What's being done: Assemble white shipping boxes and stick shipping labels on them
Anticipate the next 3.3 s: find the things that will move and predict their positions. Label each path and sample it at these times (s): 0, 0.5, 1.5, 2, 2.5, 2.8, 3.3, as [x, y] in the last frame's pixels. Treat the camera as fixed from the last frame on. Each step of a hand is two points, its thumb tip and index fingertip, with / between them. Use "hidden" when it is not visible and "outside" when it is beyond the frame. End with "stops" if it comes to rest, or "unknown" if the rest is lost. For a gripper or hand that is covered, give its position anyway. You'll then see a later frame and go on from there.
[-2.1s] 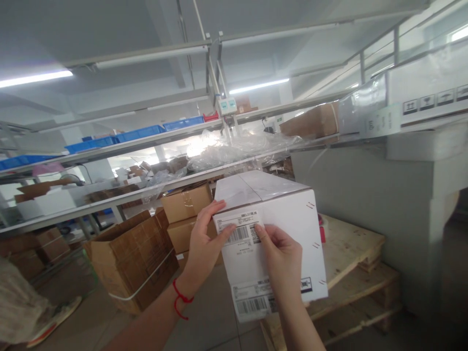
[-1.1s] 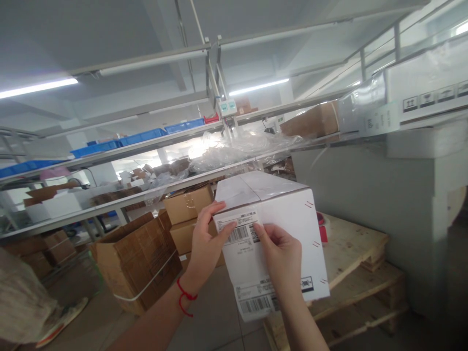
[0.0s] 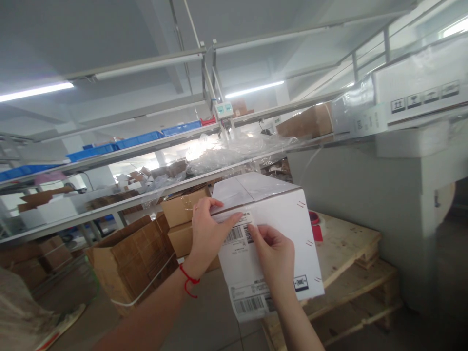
barcode shipping label with backing strip: [251, 299] [254, 304] [252, 291] [253, 291] outside outside outside
left hand: [236, 213]/[221, 208] [236, 213]/[224, 207] [222, 266]/[252, 238] [230, 263]/[258, 255] [228, 282]/[264, 266] [238, 313]/[270, 281] [230, 341]/[257, 293]
right hand: [251, 225]/[249, 238] [252, 249]/[258, 257] [267, 307]/[265, 308] [265, 314]/[272, 322] outside outside outside

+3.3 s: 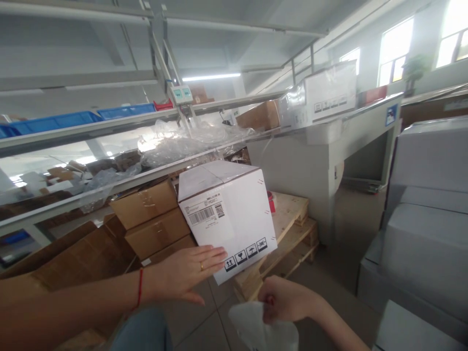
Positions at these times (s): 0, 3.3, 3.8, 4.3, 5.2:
white shipping box: [227, 217] [192, 163] [192, 170] [199, 164] [198, 185]
barcode shipping label with backing strip: [262, 330] hidden [215, 189] [235, 174] hidden
left hand: [210, 306]/[230, 260] [209, 157]/[216, 162] [193, 166]/[198, 172] [193, 164]/[198, 171] [193, 178]/[200, 182]

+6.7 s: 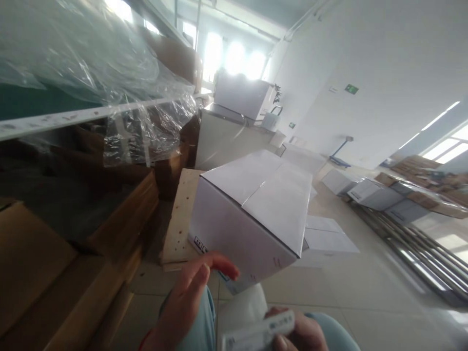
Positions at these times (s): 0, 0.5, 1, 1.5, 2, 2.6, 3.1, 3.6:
barcode shipping label with backing strip: [287, 234] [228, 286] [204, 234] [204, 222] [206, 215] [206, 212] stops
left hand: [203, 260]/[226, 273] [217, 272]/[211, 280] [197, 218]/[193, 224] [198, 204]/[196, 208] [197, 195]/[196, 198] [198, 190]/[196, 193] stops

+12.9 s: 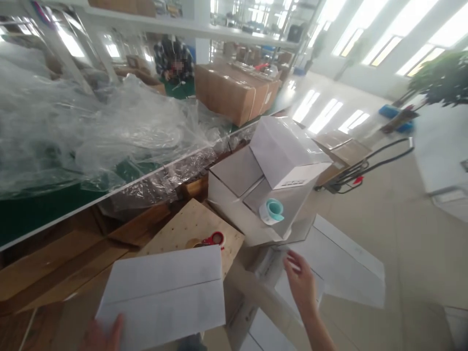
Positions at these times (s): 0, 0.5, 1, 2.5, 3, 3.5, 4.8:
white shipping box: hidden [167, 300] [173, 289] stops
roll of white labels on teal backing: [272, 212] [270, 210] [194, 261] [235, 229] [233, 227] [245, 242] [264, 229]
right hand: [285, 260]/[286, 254] [269, 215]/[269, 217] [204, 258]/[204, 265] [243, 235]/[237, 234] [239, 228]/[231, 233] [250, 241]/[245, 252] [269, 223]/[264, 230]

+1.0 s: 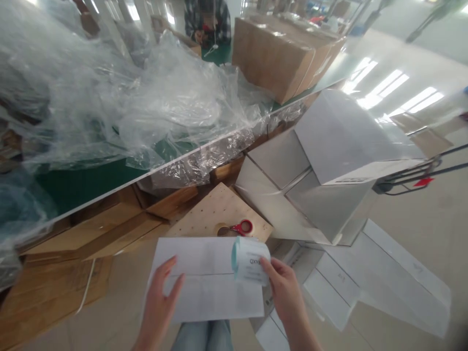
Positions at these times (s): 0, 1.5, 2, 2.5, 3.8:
roll of white labels on teal backing: [250, 260] [277, 223] [276, 220] [295, 241] [324, 232]
right hand: [261, 258]/[256, 264] [286, 230]/[277, 228] [283, 223]/[271, 226] [300, 240]/[292, 251] [328, 226]/[317, 231]

